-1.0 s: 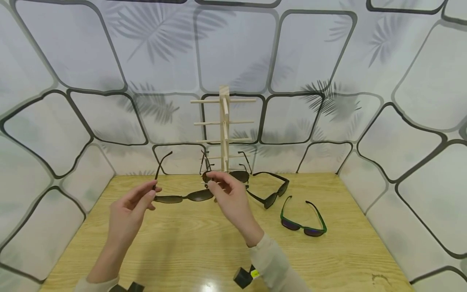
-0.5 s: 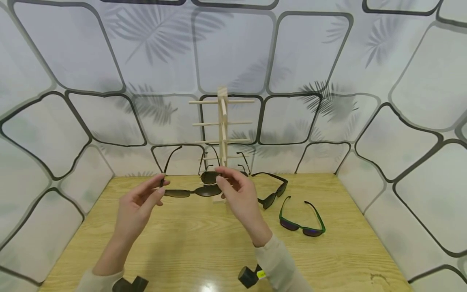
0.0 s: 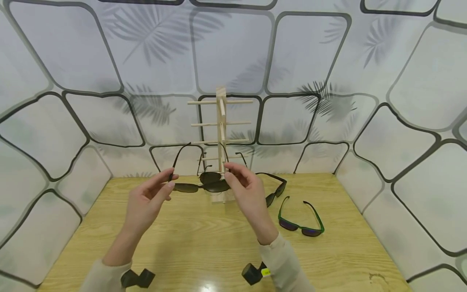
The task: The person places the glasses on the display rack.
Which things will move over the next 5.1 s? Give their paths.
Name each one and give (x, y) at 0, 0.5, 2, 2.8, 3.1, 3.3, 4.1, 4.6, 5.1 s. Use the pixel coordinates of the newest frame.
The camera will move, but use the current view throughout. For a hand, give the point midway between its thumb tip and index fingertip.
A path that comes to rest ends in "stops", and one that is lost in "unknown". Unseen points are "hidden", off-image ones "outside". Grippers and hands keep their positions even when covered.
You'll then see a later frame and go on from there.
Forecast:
black rounded sunglasses with thin arms: (201, 187) (210, 183) (222, 165) (225, 161) (225, 161) stops
left hand: (174, 176) (183, 172) (198, 156) (201, 152) stops
right hand: (224, 169) (234, 165) (246, 152) (248, 149) stops

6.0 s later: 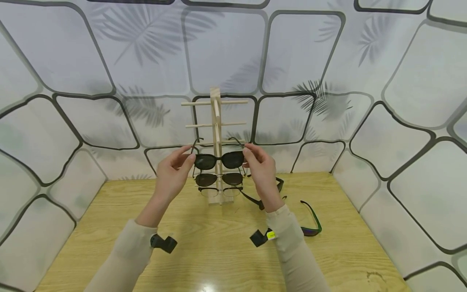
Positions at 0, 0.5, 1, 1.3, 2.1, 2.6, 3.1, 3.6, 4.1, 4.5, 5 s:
black thick-framed sunglasses: (279, 186) (279, 186) (279, 186) (279, 186) (279, 186) (279, 186) (270, 194) (270, 195) (271, 196) (273, 194) (276, 194)
left hand: (193, 150) (184, 167) (200, 195) (218, 207) (249, 211) (257, 206) (259, 204) (259, 202) (258, 200) (259, 196) (260, 193)
right hand: (244, 147) (251, 153) (264, 164) (271, 169) (279, 176) (282, 177) (282, 178) (280, 179) (282, 181) (287, 180) (292, 180)

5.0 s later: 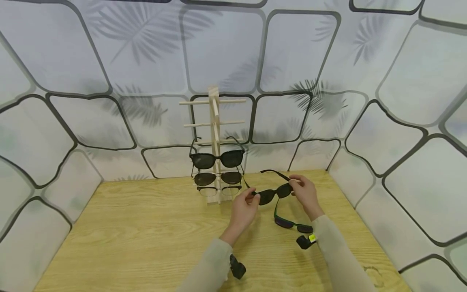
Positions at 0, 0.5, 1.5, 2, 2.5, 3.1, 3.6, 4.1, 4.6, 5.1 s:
black thick-framed sunglasses: (275, 192) (281, 194) (289, 188) (291, 178) (288, 171) (284, 163) (279, 160) (265, 157) (252, 155) (244, 155)
left hand: (258, 191) (262, 189) (268, 180) (268, 171) (263, 163) (257, 155) (252, 151) (238, 149) (225, 149) (215, 149)
right hand: (290, 178) (296, 181) (306, 175) (311, 163) (309, 156) (307, 151) (302, 149) (289, 147) (276, 144) (267, 143)

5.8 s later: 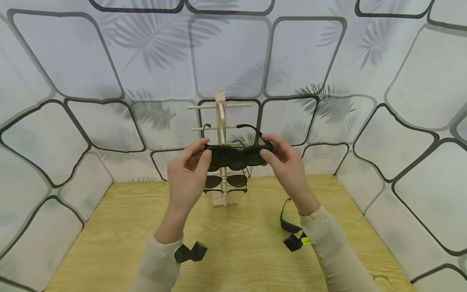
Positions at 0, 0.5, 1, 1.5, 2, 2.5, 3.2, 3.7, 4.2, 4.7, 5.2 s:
black thick-framed sunglasses: (240, 153) (235, 150) (231, 147) (226, 143) (223, 141) stops
left hand: (210, 146) (205, 143) (202, 140) (197, 134) (196, 133) (197, 133) (197, 132) (197, 132) (190, 135) (199, 160) (231, 190)
right hand: (263, 144) (258, 141) (253, 138) (247, 134) (245, 133) (244, 132) (243, 132) (243, 132) (253, 133) (267, 151) (282, 173)

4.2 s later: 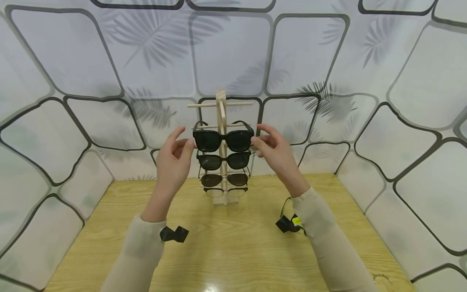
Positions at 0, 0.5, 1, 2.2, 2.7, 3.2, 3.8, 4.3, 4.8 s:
green-framed sunglasses: (296, 227) (296, 227) (296, 227) (296, 227) (296, 227) (308, 229) (308, 230) stops
left hand: (190, 134) (200, 158) (231, 189) (277, 215) (284, 215) (287, 219) stops
right hand: (254, 132) (267, 150) (283, 172) (318, 211) (325, 219) (324, 226) stops

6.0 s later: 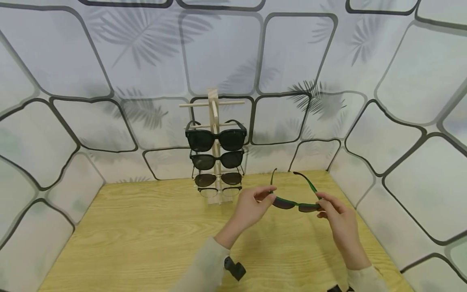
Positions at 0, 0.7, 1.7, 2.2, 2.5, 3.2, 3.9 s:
green-framed sunglasses: (296, 204) (296, 184) (286, 158) (270, 144) (255, 135) (229, 123) (217, 114)
left hand: (276, 191) (272, 171) (257, 145) (238, 131) (222, 124) (196, 114) (186, 106)
right hand: (316, 195) (319, 175) (314, 148) (299, 132) (284, 123) (254, 110) (242, 105)

